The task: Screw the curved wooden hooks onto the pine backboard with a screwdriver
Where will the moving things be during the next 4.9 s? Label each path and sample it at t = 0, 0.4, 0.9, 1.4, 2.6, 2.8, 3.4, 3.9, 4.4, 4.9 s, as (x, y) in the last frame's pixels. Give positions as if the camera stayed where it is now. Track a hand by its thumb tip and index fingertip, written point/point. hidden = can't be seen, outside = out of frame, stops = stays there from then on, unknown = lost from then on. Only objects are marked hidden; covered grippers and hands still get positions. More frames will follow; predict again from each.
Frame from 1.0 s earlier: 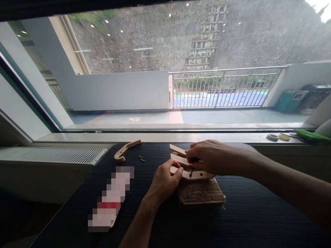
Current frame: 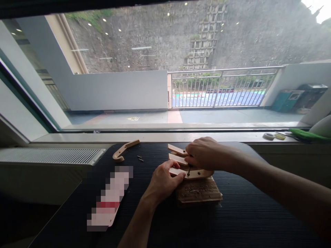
left hand: (184, 173)/(181, 170) (181, 168)/(179, 167) (181, 167)/(179, 168) (184, 176)/(185, 168) stops
right hand: (189, 157)/(195, 160) (190, 161)/(193, 161) (186, 160)/(193, 158) (189, 163)/(194, 163) (191, 160)/(192, 162) (185, 159)/(194, 161) (187, 160)/(192, 162) (188, 160)/(192, 162) (185, 156)/(197, 158) (181, 156)/(190, 158)

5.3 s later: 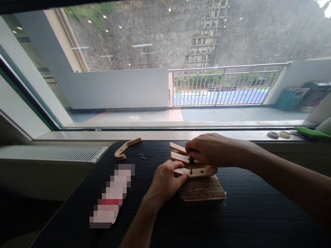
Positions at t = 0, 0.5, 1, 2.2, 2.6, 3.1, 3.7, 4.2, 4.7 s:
black-handled screwdriver: (192, 158) (195, 160) (194, 162) (213, 158) (211, 160) (204, 158) (206, 158) (206, 160) (208, 157)
left hand: (187, 174)/(186, 167) (188, 174)/(186, 166) (185, 176)/(186, 164) (204, 185)/(207, 179) stops
right hand: (189, 153)/(195, 157) (189, 151)/(199, 155) (189, 152)/(199, 158) (210, 156)/(215, 162) (205, 161)/(209, 165) (198, 152)/(204, 156) (203, 148)/(209, 153) (205, 154)/(210, 157) (205, 151)/(211, 155)

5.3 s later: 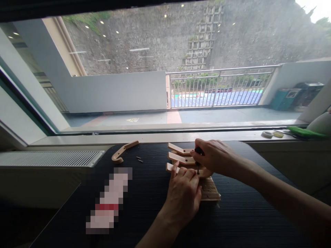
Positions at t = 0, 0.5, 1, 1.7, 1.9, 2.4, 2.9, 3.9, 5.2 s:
black-handled screwdriver: (198, 155) (200, 159) (202, 158) (202, 160) (201, 159) (201, 160) (203, 162) (214, 159) (213, 166)
left hand: (202, 186)/(205, 179) (201, 186)/(204, 179) (201, 185)/(204, 179) (202, 186)/(205, 179) (202, 186)/(205, 178) (201, 186)/(205, 178) (202, 186)/(205, 179) (166, 157)/(165, 155) (185, 184)/(183, 168)
right hand: (192, 151)/(199, 153) (199, 155)/(205, 159) (201, 156)/(203, 158) (202, 159)/(204, 161) (198, 157)/(206, 160) (203, 158)/(205, 162) (200, 157)/(208, 160) (209, 168)/(204, 160) (208, 170)/(203, 166)

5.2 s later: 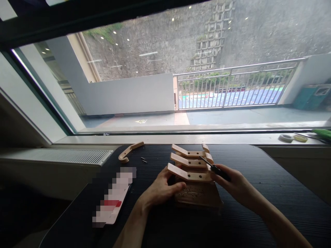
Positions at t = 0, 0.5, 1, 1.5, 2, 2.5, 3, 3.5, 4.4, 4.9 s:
black-handled screwdriver: (216, 170) (216, 169) (216, 167) (221, 165) (228, 165) (237, 165) (248, 166) (239, 182) (228, 191) (231, 193)
curved wooden hook: (130, 149) (130, 149) (130, 149) (130, 149) (127, 130) (124, 105) (211, 193) (202, 186) (203, 201) (188, 174)
left hand: (186, 187)/(185, 171) (180, 172)/(178, 169) (182, 175)/(180, 169) (133, 143)/(133, 143) unknown
right hand: (211, 175)/(207, 170) (212, 175)/(209, 166) (212, 173)/(209, 162) (218, 171)/(214, 160) unknown

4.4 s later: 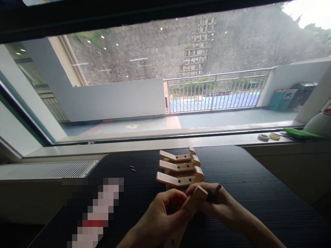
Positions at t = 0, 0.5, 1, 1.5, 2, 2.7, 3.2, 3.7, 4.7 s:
black-handled screwdriver: (213, 195) (216, 197) (214, 197) (218, 194) (218, 189) (216, 192) stops
curved wooden hook: (187, 210) (169, 183) (175, 188) (183, 196) stops
left hand: (192, 213)/(193, 209) (162, 180)/(155, 174) (168, 187)/(160, 181) (174, 207)/(170, 198) (172, 204)/(169, 199) (176, 211)/(176, 192) (174, 209)/(176, 196) (175, 207)/(173, 199) (176, 206)/(173, 199)
right hand: (195, 203)/(187, 194) (202, 212)/(191, 182) (202, 201)/(196, 190) (208, 199)/(204, 195) (206, 193)/(203, 189) (208, 196)/(203, 192) (206, 196)/(201, 187) (208, 197)/(201, 193) (205, 197)/(201, 193)

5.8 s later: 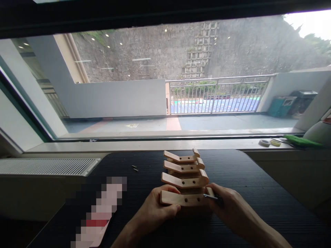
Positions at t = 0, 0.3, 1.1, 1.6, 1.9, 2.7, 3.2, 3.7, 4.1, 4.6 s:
curved wooden hook: (187, 200) (186, 201) (187, 200) (188, 200) (189, 200) (189, 200) (189, 200) (191, 200) (194, 201) (195, 201)
small metal screw: (134, 166) (134, 166) (134, 166) (134, 166) (134, 166) (134, 167) (152, 177) (187, 197) (190, 197) (191, 198)
left hand: (181, 209)/(180, 199) (181, 210)/(179, 201) (178, 215)/(181, 202) (183, 215)/(182, 200) (174, 213)/(177, 199) (133, 166)/(137, 166) (134, 160)/(136, 163) (188, 198)/(194, 198) (191, 200)/(196, 204) (195, 203)/(200, 207)
right hand: (209, 200)/(204, 198) (209, 201)/(204, 197) (211, 197)/(208, 196) (211, 198)/(207, 196) (211, 197)/(208, 196) (208, 195)/(209, 197) (210, 195)/(208, 196) (211, 196)/(212, 199) stops

